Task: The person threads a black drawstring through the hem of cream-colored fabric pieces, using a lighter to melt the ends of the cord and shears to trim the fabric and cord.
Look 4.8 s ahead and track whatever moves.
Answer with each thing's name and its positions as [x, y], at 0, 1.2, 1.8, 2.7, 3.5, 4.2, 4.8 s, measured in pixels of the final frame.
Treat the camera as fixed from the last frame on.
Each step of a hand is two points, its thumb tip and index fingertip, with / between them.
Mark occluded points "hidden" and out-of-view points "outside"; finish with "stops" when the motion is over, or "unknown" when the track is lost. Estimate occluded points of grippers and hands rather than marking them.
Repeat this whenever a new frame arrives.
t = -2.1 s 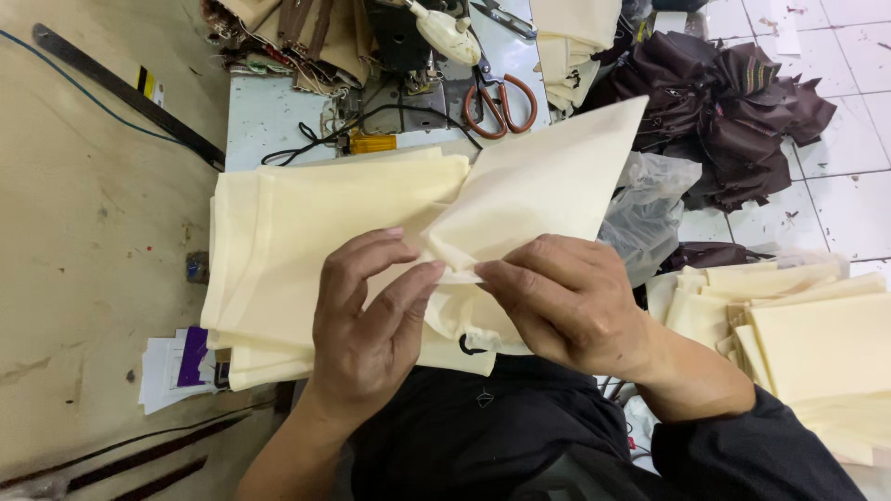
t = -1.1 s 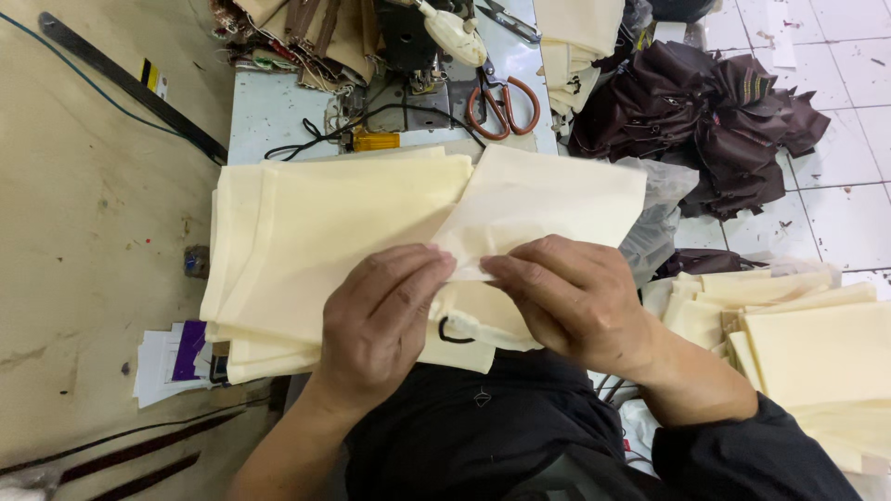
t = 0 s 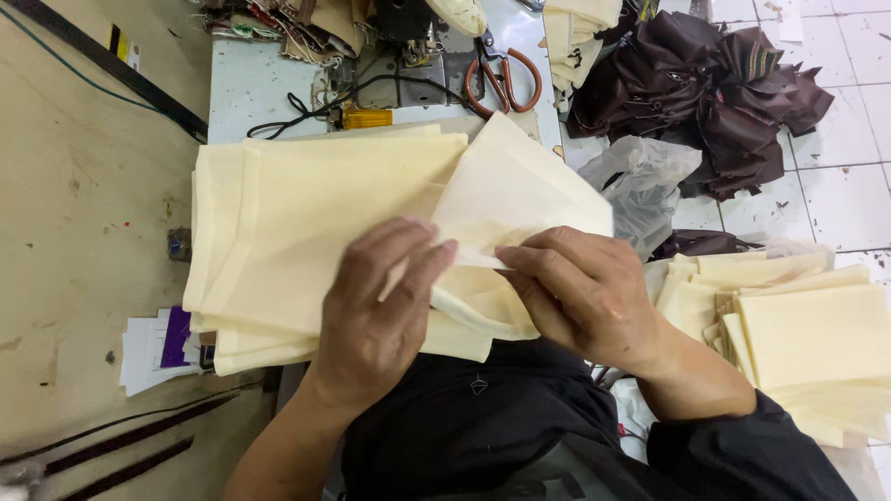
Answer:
cream fabric pouch: [515, 209] [531, 211] [509, 215] [536, 219] [501, 220] [522, 209] [528, 212]
black drawstring cord: hidden [460, 333] [450, 332] hidden [444, 320] [457, 326] [468, 332]
left hand: [434, 270]/[450, 243] [452, 279]/[456, 271] [419, 281]/[432, 275] [452, 288]/[463, 274] [402, 270]/[414, 264] [451, 275]/[458, 266] [469, 277]/[474, 285]
right hand: [506, 268]/[502, 254] [503, 278]/[492, 279] [517, 283]/[516, 253] [516, 292]/[500, 279] [543, 271]/[551, 269] [496, 276]/[486, 276] [488, 284]/[487, 288]

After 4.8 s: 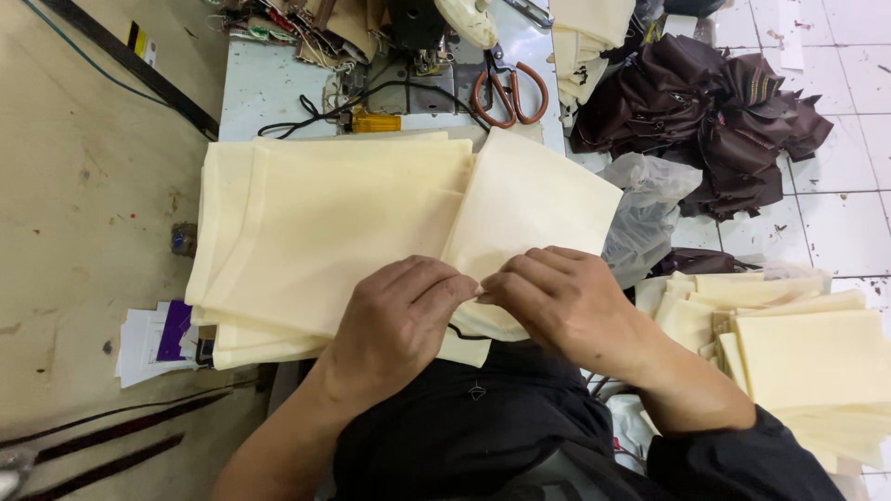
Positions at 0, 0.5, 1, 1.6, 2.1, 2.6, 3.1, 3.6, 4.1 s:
cream fabric pouch: [529, 220] [521, 212] [504, 218] [504, 210] [501, 212] [502, 212] stops
black drawstring cord: [466, 335] [458, 329] [451, 322] hidden hidden [440, 294] hidden hidden hidden
left hand: [469, 282]/[473, 289] [458, 271]/[464, 261] [454, 277]/[461, 266] [456, 284]/[451, 250] [462, 287]/[465, 279] [468, 280]/[470, 277] [454, 289]/[464, 290] [458, 286]/[466, 288] [453, 271]/[459, 273]
right hand: [487, 289]/[486, 293] [511, 266]/[504, 262] [508, 258]/[510, 263] [502, 265]/[526, 278] [507, 269]/[525, 279] [488, 282]/[488, 278] [504, 268]/[503, 281] [494, 278]/[503, 298] [474, 269]/[470, 270]

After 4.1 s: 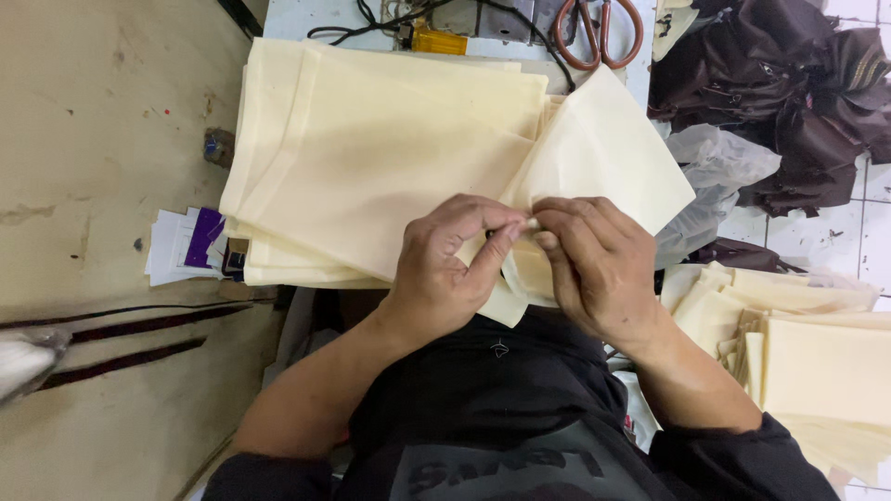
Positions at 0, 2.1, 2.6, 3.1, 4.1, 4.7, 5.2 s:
cream fabric pouch: [596, 167] [435, 221] [386, 149] [354, 102] [408, 141] [377, 114] [399, 112]
black drawstring cord: hidden [545, 212] [538, 191] [533, 176] [607, 273] [558, 155] [593, 260]
small metal threading pin: hidden hidden hidden hidden hidden [530, 164] [550, 174]
left hand: [519, 223]/[524, 226] [421, 150]/[416, 138] unknown
right hand: [541, 224]/[533, 225] [568, 141]/[560, 146] unknown

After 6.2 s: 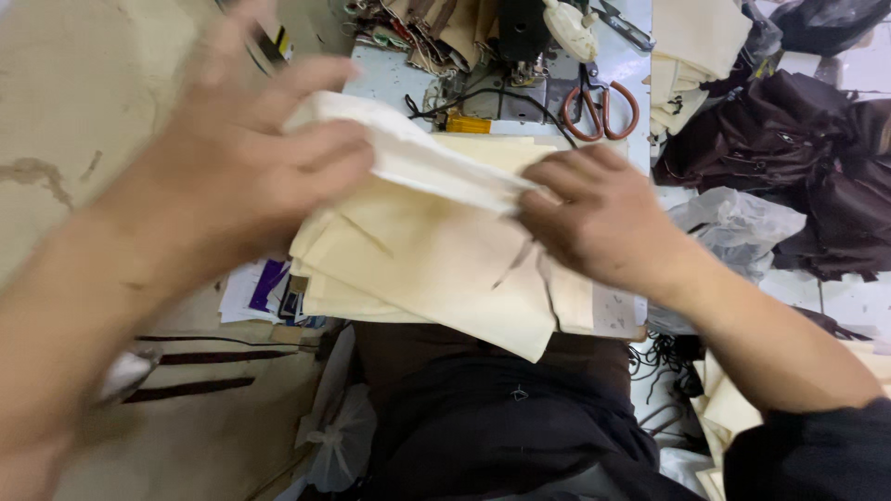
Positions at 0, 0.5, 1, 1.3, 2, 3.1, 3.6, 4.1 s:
cream fabric pouch: [418, 181] [422, 182] [427, 175] [404, 176] [395, 211] [385, 214] [377, 216] [363, 197]
black drawstring cord: [546, 271] [582, 262] [589, 195] [594, 203] [558, 203] [535, 210] [527, 207] [521, 216]
left hand: [330, 167]/[353, 160] [337, 185]/[335, 166] [324, 182]/[334, 169] [241, 147]/[286, 154] [319, 199]/[328, 182] [266, 184]/[249, 186] [263, 198]/[228, 198] [214, 167]/[234, 167]
right hand: [505, 220]/[518, 208] [540, 199]/[543, 191] [557, 216]/[564, 163] [601, 219]/[604, 204] [588, 204]/[578, 202] [583, 252]/[581, 174] [538, 208]/[530, 199] [573, 221]/[575, 220]

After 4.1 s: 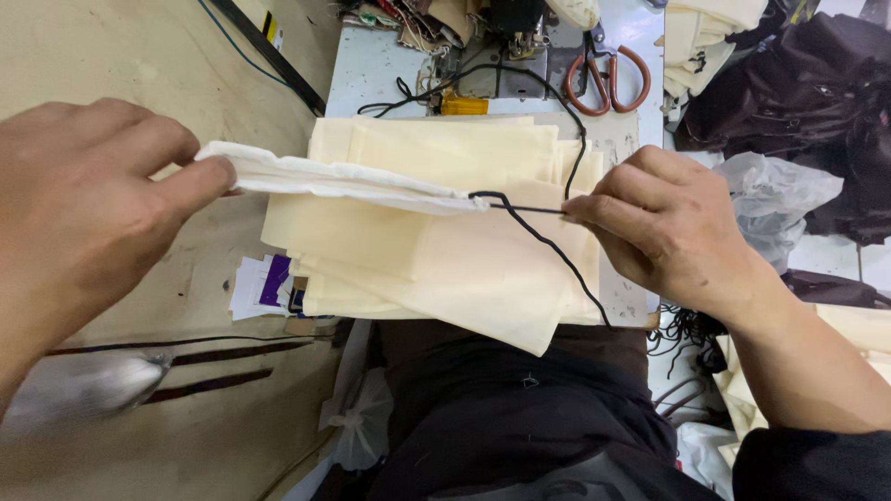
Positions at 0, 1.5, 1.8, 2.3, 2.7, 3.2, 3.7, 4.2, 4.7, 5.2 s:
cream fabric pouch: [348, 195] [374, 197] [387, 204] [329, 240] [397, 262] [417, 257] [378, 235] [404, 273] [394, 271] [411, 265]
black drawstring cord: [512, 209] [580, 284] [547, 213] [562, 220] [578, 226] [584, 270] [567, 267] [497, 196] [471, 178] [464, 166]
red-handled shears: [600, 67] [600, 67] [600, 67] [600, 67] [600, 67] [600, 67] [600, 67] [600, 67] [596, 60] [575, 253]
left hand: [188, 176]/[208, 176] [271, 178]/[241, 153] [284, 185]/[290, 178] [171, 223]/[205, 200] [304, 205]/[339, 201] [377, 275]/[362, 248] [373, 232]/[324, 102] [486, 202]/[484, 175] [466, 184]/[467, 176] [463, 163]/[451, 169]
right hand: [569, 211]/[571, 210] [516, 219]/[514, 202] [541, 233]/[541, 181] [596, 232]/[597, 224] [511, 252]/[494, 200] [516, 227]/[516, 208] [493, 204]/[473, 200] [560, 171]/[571, 136] [598, 81]/[616, 49] [591, 297]/[580, 295]

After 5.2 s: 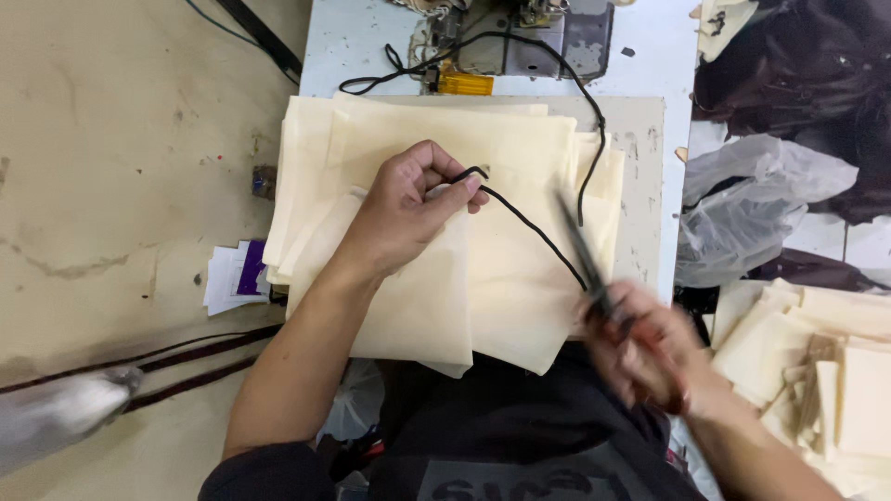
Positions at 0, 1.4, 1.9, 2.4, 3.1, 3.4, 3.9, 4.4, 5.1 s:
cream fabric pouch: [415, 295] [440, 348] [431, 353] [378, 357] [226, 347] [373, 356] [399, 338] [421, 345] [436, 333]
black drawstring cord: [477, 181] [484, 222] [473, 219] [417, 227] [297, 266] [437, 263] [481, 230] [480, 251] [475, 233]
red-handled shears: [610, 306] [536, 319] [620, 252] [613, 72] [622, 77] stops
small metal threading pin: hidden hidden hidden hidden hidden hidden [529, 238] [536, 220] [525, 213]
left hand: [476, 178]/[461, 184] [486, 235]/[482, 242] [466, 239]/[463, 241] [411, 249]/[389, 259] [299, 292]/[306, 285] [434, 276]/[453, 251] [484, 236]/[489, 231] [516, 257]/[523, 249] [504, 228]/[506, 225]
right hand: [622, 353]/[606, 341] [563, 331]/[504, 314] [603, 248]/[577, 243] [626, 90]/[630, 73] [421, 416]/[412, 379] [512, 240]/[488, 188] [541, 227]/[536, 222] [533, 232]/[534, 218] [524, 223]/[520, 240]

